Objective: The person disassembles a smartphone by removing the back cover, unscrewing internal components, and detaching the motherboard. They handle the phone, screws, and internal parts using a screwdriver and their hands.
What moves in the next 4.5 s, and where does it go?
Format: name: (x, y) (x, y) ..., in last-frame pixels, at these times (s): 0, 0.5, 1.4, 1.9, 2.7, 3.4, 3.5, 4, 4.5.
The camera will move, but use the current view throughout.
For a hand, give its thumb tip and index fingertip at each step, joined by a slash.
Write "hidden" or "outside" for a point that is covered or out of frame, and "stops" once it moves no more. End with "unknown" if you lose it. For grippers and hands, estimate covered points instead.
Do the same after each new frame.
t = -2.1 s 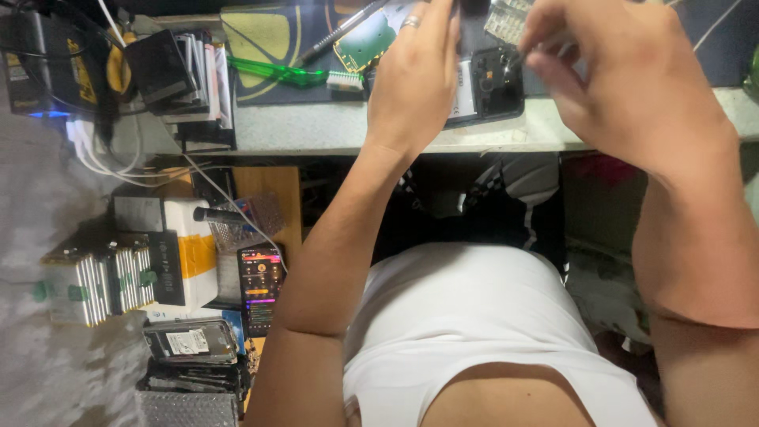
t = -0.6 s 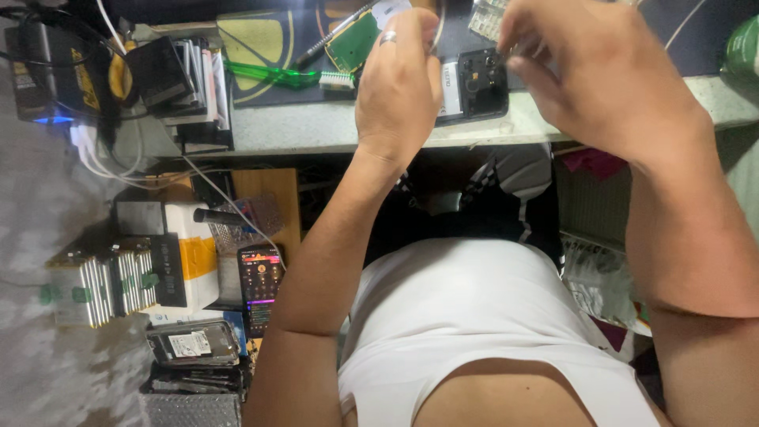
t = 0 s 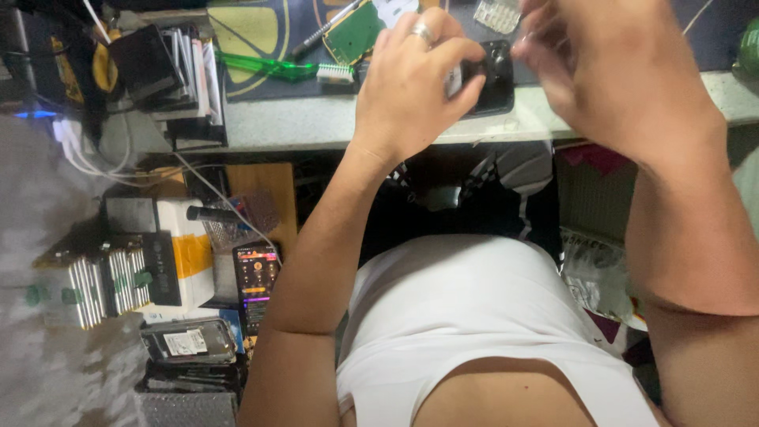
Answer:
black smartphone with exposed battery: (453, 81) (450, 81) (452, 84) (452, 84) (435, 84) (442, 86) stops
silver screwdriver with red cap: (548, 32) (553, 36) (548, 40) (522, 32) (520, 27) (523, 38) (526, 31) (524, 39) (527, 44)
left hand: (473, 79)/(472, 60) (469, 68)/(473, 47) (448, 28)/outside (440, 17)/(446, 5) (469, 118)/(442, 95) (486, 114)/(455, 65) (483, 114)/(452, 71) (483, 119)/(447, 106) (482, 116)/(443, 112)
right hand: (528, 47)/(535, 31) (540, 55)/(554, 30) (527, 49)/(546, 26) (494, 53)/(525, 33) (497, 61)/(514, 30) (498, 57)/(521, 34) (502, 58)/(523, 31) (498, 59)/(518, 27) (509, 62)/(526, 32)

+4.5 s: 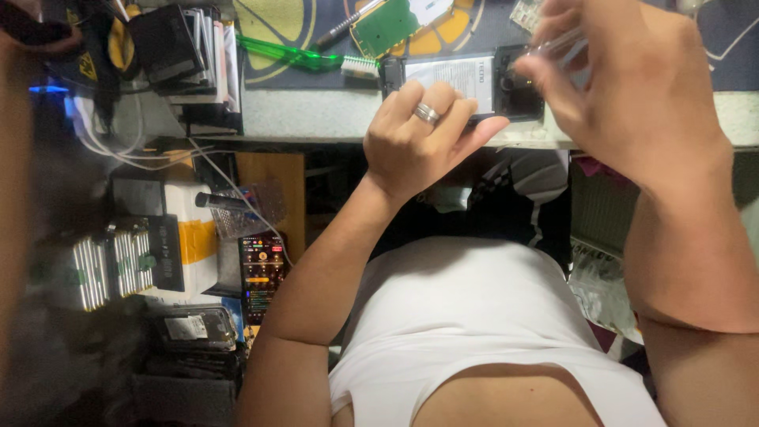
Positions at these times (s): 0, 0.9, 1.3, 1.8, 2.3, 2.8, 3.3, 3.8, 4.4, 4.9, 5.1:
silver screwdriver with red cap: (557, 44) (589, 80) (586, 86) (550, 71) (544, 75) (543, 71) (554, 65) (564, 67) (558, 79) (585, 72) (578, 78)
left hand: (503, 117)/(462, 110) (472, 92)/(472, 88) (471, 89)/(470, 89) (466, 52)/(463, 51) (473, 79)/(455, 76) (482, 124)/(468, 98) (483, 124)/(469, 100) (481, 124)/(467, 99) (482, 125)/(468, 101) (490, 106)/(479, 90) (496, 101)/(487, 94)
right hand: (537, 63)/(558, 32) (571, 88)/(611, 68) (553, 88)/(594, 68) (517, 96)/(552, 56) (528, 87)/(549, 60) (527, 87)/(538, 54) (524, 85)/(552, 50) (537, 88)/(563, 48) (535, 87)/(559, 54) (559, 79)/(603, 52) (551, 86)/(594, 62)

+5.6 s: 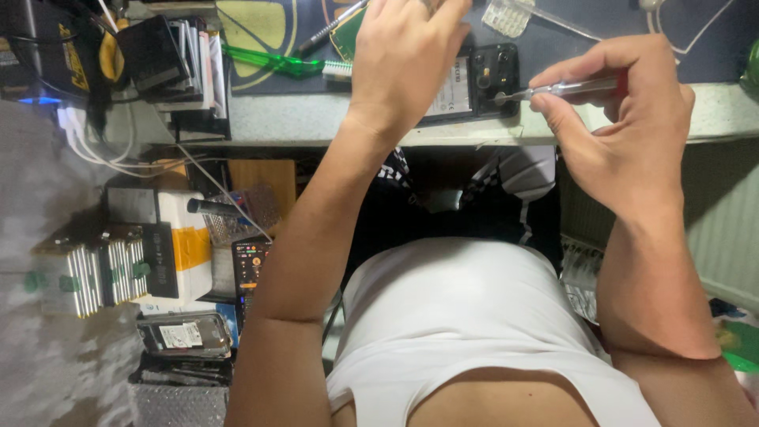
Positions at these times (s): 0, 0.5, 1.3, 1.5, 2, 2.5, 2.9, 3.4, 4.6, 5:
silver screwdriver with red cap: (570, 88) (565, 99) (533, 112) (546, 109) (542, 106) (542, 99) (538, 104) (531, 107) (592, 99) (602, 93)
left hand: (464, 30)/(466, 4) (420, 58)/(432, 34) (411, 56)/(420, 27) (355, 39)/(375, 29) (326, 39)/(342, 30) (467, 123)/(466, 99) (467, 122)/(465, 98) (478, 126)/(473, 112) (462, 30)/(445, 29) (461, 119)/(454, 82)
right hand: (542, 91)/(588, 73) (537, 107)/(578, 86) (515, 109)/(532, 104) (513, 111)/(551, 97) (511, 115)/(546, 97) (514, 111)/(544, 90) (518, 108)/(540, 86) (513, 110)/(535, 84) (579, 107)/(613, 89) (587, 101)/(619, 82)

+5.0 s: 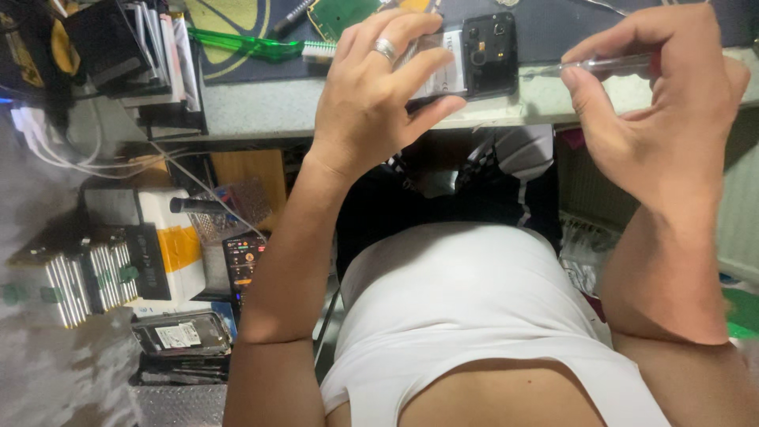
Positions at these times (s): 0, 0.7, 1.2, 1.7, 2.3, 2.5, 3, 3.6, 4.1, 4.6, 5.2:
silver screwdriver with red cap: (599, 65) (595, 65) (560, 58) (584, 48) (576, 57) (580, 45) (580, 48) (558, 55) (580, 55) (574, 78) (552, 81)
left hand: (449, 100)/(439, 61) (451, 104)/(441, 62) (451, 105)/(441, 63) (451, 105)/(441, 63) (451, 105)/(442, 60) (455, 103)/(439, 62) (452, 112)/(439, 60) (439, 110)/(425, 61) (488, 85)/(485, 71) (442, 2)/outside (431, 58)/(423, 57)
right hand: (583, 75)/(617, 51) (579, 76)/(614, 52) (542, 62)/(564, 43) (563, 66)/(584, 38) (558, 67)/(581, 31) (542, 63)/(586, 25) (552, 61)/(584, 38) (538, 67)/(567, 39) (562, 69)/(599, 48) (547, 82)/(586, 64) (506, 97)/(544, 71)

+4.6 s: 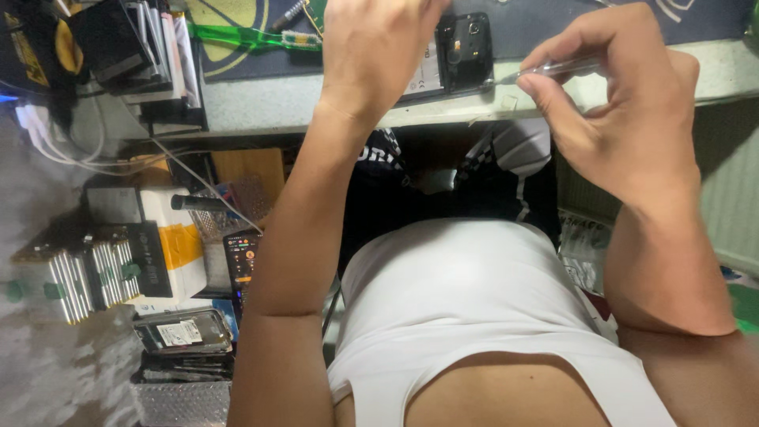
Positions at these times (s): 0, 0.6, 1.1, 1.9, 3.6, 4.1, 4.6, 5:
black smartphone with exposed battery: (425, 62) (424, 67) (414, 67) (420, 66) (409, 64) (409, 64) (417, 61) (419, 61)
silver screwdriver with red cap: (562, 69) (540, 71) (529, 73) (527, 75) (565, 69) (570, 63) (541, 6) (541, 4)
left hand: outside (425, 53)/(416, 51) (424, 52)/(415, 51) (423, 54)/(414, 52) (452, 69)/(448, 73) unknown
right hand: (537, 73)/(572, 55) (496, 88)/(532, 63) (507, 83)/(532, 61) (497, 85)/(522, 60) (541, 85)/(572, 54) (555, 75)/(586, 51) (528, 21)/(540, 3) (532, 20)/(545, 3)

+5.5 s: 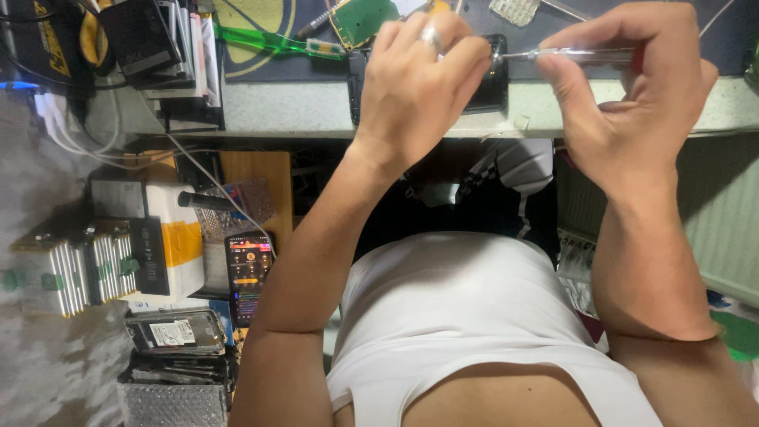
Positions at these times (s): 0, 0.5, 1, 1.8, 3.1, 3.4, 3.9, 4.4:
black smartphone with exposed battery: (428, 78) (428, 78) (443, 80) (463, 111) (466, 105) (455, 105) (440, 83) (441, 84)
silver screwdriver with red cap: (579, 55) (601, 70) (638, 54) (527, 101) (541, 104) (553, 33) (535, 32) (531, 33)
right hand: (568, 76)/(598, 49) (584, 87)/(622, 59) (611, 82)/(660, 39) (502, 120)/(525, 98) (533, 103)/(537, 86) (543, 35)/(535, 29) (523, 35)/(529, 29) (537, 44)/(533, 31)

